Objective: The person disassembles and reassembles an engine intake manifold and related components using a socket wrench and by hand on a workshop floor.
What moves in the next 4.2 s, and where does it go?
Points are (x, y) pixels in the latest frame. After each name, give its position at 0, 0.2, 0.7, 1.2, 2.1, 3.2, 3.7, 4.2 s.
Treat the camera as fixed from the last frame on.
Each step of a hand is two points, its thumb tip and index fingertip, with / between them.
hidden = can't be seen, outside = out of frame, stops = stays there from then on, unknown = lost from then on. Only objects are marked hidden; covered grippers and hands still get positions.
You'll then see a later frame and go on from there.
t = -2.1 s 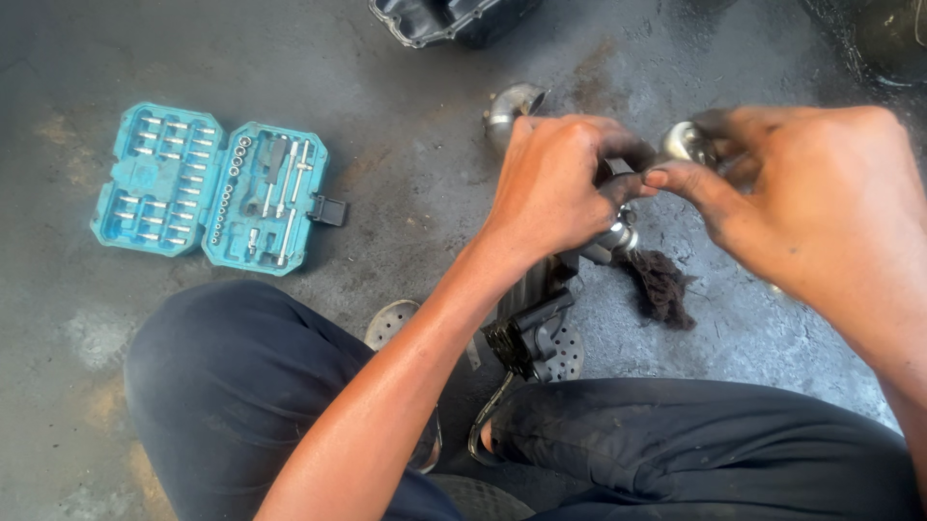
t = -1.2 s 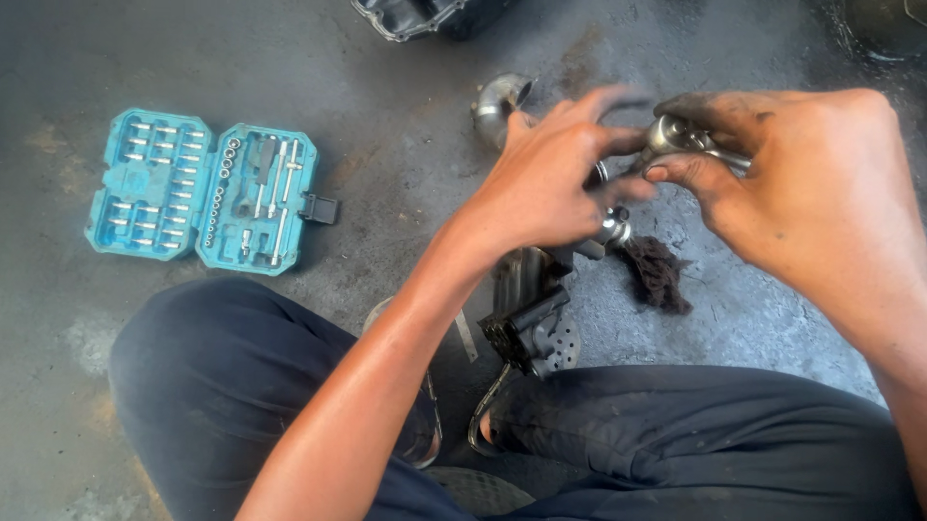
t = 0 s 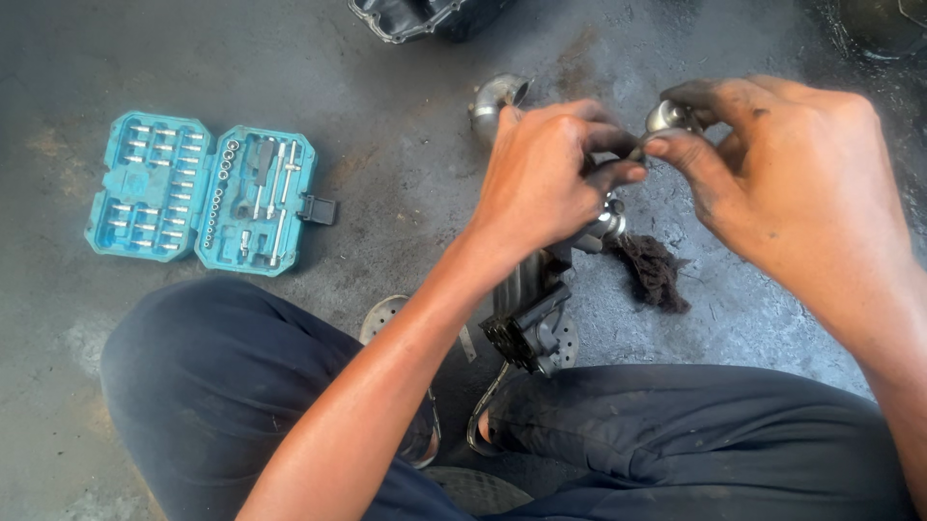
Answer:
metal engine intake manifold: (547, 260) (545, 260) (548, 261) (548, 260) (545, 255) (548, 223) (529, 197) (493, 186)
ratchet socket wrench with extension: (669, 119) (661, 142) (670, 127) (669, 139) (670, 127) (655, 178) (695, 202) (570, 270)
long steel bolt: hidden hidden hidden hidden hidden hidden (648, 197) (564, 252)
left hand: (642, 176)/(626, 160) (663, 191)/(644, 115) (642, 173)/(636, 152) (650, 193)/(628, 156) (646, 179)/(655, 145) (571, 97)/(594, 124) (442, 84)/(547, 108) (436, 75)/(473, 123)
right hand: (661, 152)/(689, 99) (656, 163)/(641, 111) (669, 167)/(695, 106) (657, 170)/(672, 102) (661, 154)/(672, 92) (614, 182)/(602, 158) (660, 195)/(662, 187) (568, 248)/(573, 247)

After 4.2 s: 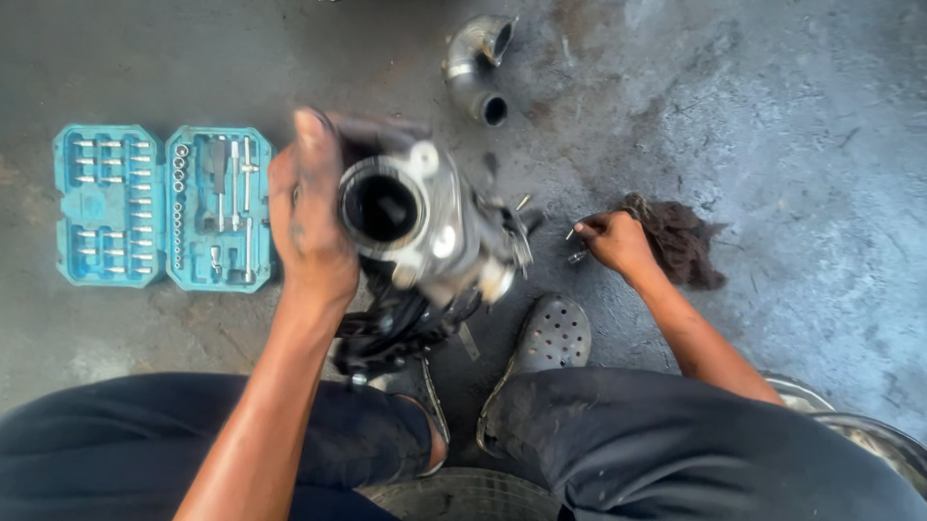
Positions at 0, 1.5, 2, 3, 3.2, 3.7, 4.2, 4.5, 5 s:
metal engine intake manifold: (427, 253) (466, 325) (462, 327) (500, 269) (481, 274) (487, 294) (498, 355) (512, 354) (496, 352)
ratchet socket wrench with extension: (582, 252) (662, 269) (601, 253) (599, 207) (583, 213) (547, 141) (552, 251) (576, 227) (565, 249)
left hand: (301, 133)/(400, 155) (455, 237)/(481, 233) (444, 239)/(465, 243) (532, 305)/(470, 180) (494, 322)/(441, 190) (531, 165)/(531, 95) (525, 301)/(504, 229) (541, 279)/(500, 249) (541, 302)/(577, 256)
right hand: (578, 227)/(585, 224) (659, 329)/(640, 248) (576, 304)/(582, 216) (596, 230)/(624, 239) (587, 236)/(625, 244) (578, 171)/(579, 159) (590, 269)/(586, 232) (852, 34)/(733, 77) outside/(795, 304)

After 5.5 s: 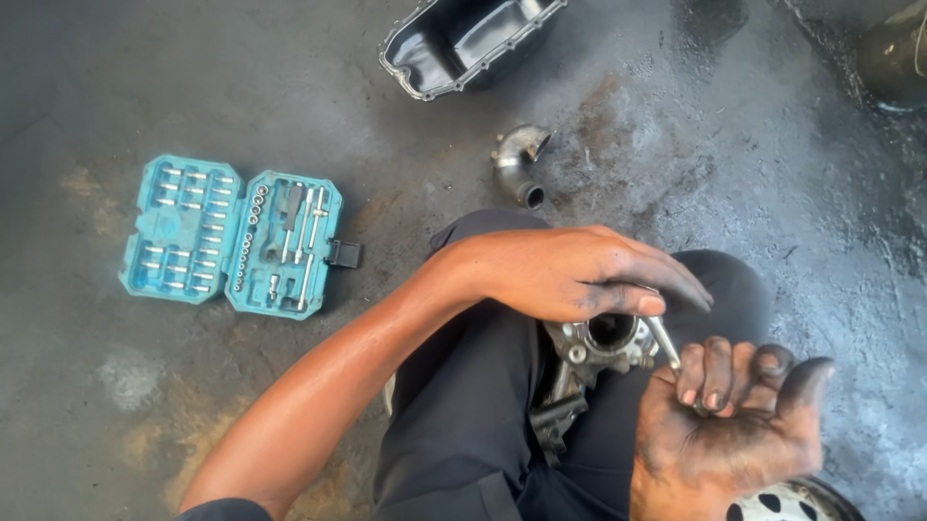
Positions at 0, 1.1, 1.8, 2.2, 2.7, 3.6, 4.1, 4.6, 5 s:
metal engine intake manifold: (594, 352) (606, 348) (589, 365) (589, 369) (572, 395) (604, 363) (622, 343) (623, 269) (603, 316)
ratchet socket wrench with extension: (655, 330) (679, 328) (675, 323) (672, 320) (677, 317) (683, 271) (586, 261) (611, 256) (632, 251)
left hand: (660, 316)/(703, 300) (685, 308)/(714, 294) (672, 356)/(644, 311) (668, 340)/(642, 296) (649, 314)/(644, 299) (647, 280)/(645, 280) (590, 300)/(548, 215) (585, 293)/(553, 238) (593, 265)/(604, 232)
right hand: (853, 374)/(770, 383) (819, 376)/(750, 385) (773, 323)/(722, 307) (803, 267)/(752, 267) (799, 253)/(743, 258) (778, 168)/(718, 177) (442, 162)/(490, 178) (517, 300)/(488, 269) (695, 304)/(707, 287)

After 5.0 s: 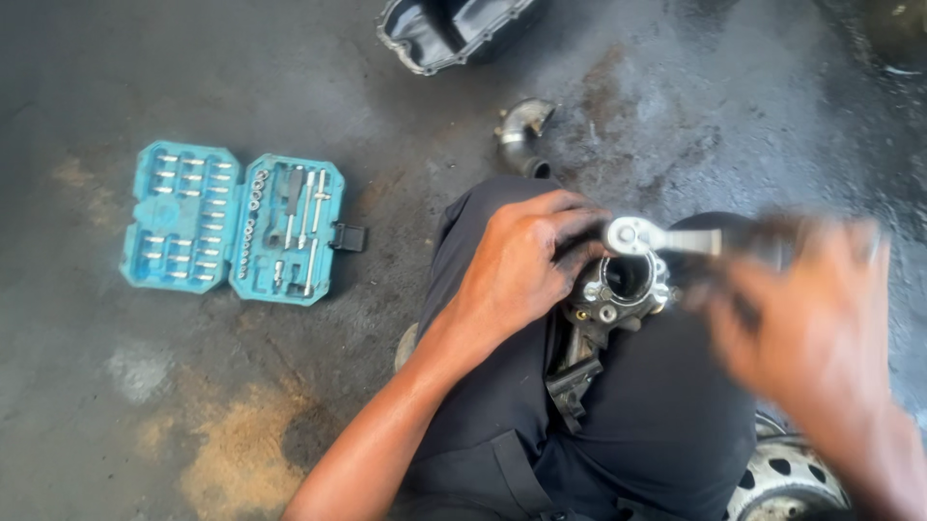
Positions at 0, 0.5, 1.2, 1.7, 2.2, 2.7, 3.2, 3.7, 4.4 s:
metal engine intake manifold: (608, 304) (594, 317) (607, 313) (600, 318) (603, 318) (589, 327) (595, 311) (600, 302) (603, 341)
ratchet socket wrench with extension: (637, 236) (569, 192) (631, 234) (559, 287) (622, 216) (562, 295) (804, 184) (766, 241) (730, 280)
left hand: (598, 251)/(608, 217) (576, 259)/(590, 231) (612, 257)/(606, 228) (593, 270)/(607, 234) (608, 265)/(607, 239) (572, 282)/(595, 241) (540, 265)/(578, 239) (538, 265)/(578, 229) (600, 282)/(601, 261)
right hand: (703, 290)/(715, 271) (568, 303)/(583, 265) (725, 247)/(678, 250) (598, 322)/(568, 275) (617, 196)/(627, 151) (605, 276)/(588, 246) (843, 189)/(821, 192) (766, 233)/(763, 223) (708, 285)/(689, 279)

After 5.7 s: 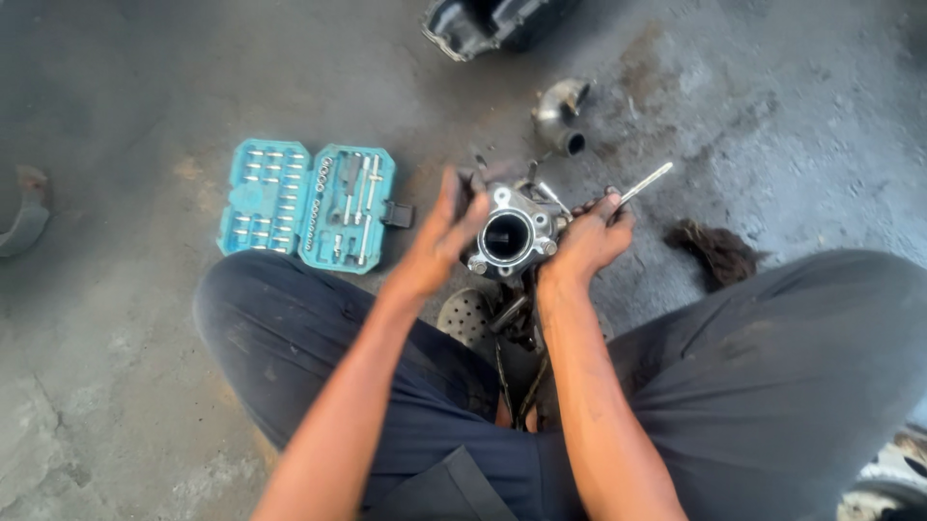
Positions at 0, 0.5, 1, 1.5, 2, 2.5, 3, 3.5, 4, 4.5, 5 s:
metal engine intake manifold: (511, 258) (478, 233) (513, 253) (518, 243) (518, 241) (533, 237) (535, 232) (536, 233) (538, 236) (532, 207) (503, 201)
ratchet socket wrench with extension: (620, 200) (583, 172) (609, 222) (621, 208) (621, 210) (631, 211) (632, 212) (633, 211) (637, 216) (640, 199) (491, 22)
steel hex-head bolt: hidden hidden hidden (498, 191) (499, 188) (519, 177) (523, 173) (525, 174) (530, 178) (513, 159) (459, 144)
left hand: (497, 198)/(487, 188) (483, 247)/(416, 184) (507, 294)/(478, 198) (468, 201)/(495, 182) (485, 198)/(494, 179) (509, 187)/(515, 161) (519, 179)/(533, 155) (513, 178)/(538, 154) (518, 177)/(524, 166) (572, 236)/(490, 148) (557, 222)/(490, 145)
right hand: (619, 191)/(603, 190) (570, 177)/(558, 182) (592, 204)/(583, 213) (599, 196)/(590, 206) (603, 192)/(593, 203) (613, 195)/(604, 201) (616, 193)/(607, 197) (618, 193)/(606, 200) (621, 196)/(609, 200) (619, 184)/(611, 193) (474, 54)/(473, 41)

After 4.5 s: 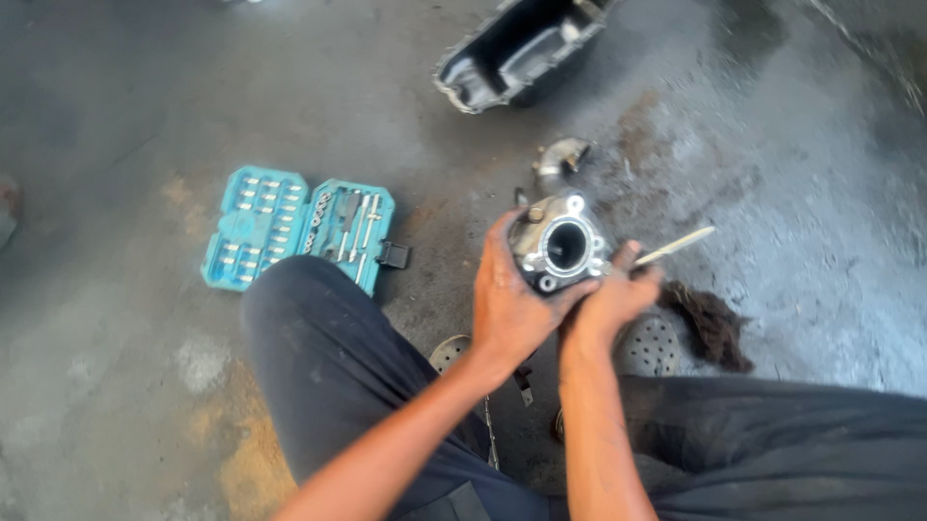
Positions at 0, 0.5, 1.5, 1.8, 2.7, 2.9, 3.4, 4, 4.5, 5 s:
metal engine intake manifold: (553, 260) (529, 254) (524, 263) (501, 257) (506, 257) (503, 260) (493, 249) (508, 260) (514, 265) (521, 265)
ratchet socket wrench with extension: (655, 256) (544, 97) (563, 152) (599, 207) (557, 148) (544, 141) (570, 151) (565, 221) (557, 178) (621, 156)
steel hex-head bolt: (536, 214) (502, 203) hidden hidden hidden hidden hidden hidden hidden hidden
left hand: (597, 291)/(519, 204) (583, 277)/(518, 201) (589, 288)/(540, 207) (572, 281)/(528, 170) (576, 277)/(529, 179) (578, 283)/(530, 179) (554, 266)/(477, 168) (577, 282)/(509, 182) (584, 292)/(523, 189) (587, 296)/(535, 193)
right hand: (635, 242)/(626, 249) (527, 125)/(522, 112) (576, 188)/(604, 165) (642, 213)/(564, 192) (570, 139)/(597, 69) (539, 177)/(550, 124) (637, 188)/(626, 154) (612, 257)/(566, 239) (581, 160)/(554, 143) (654, 186)/(675, 149)

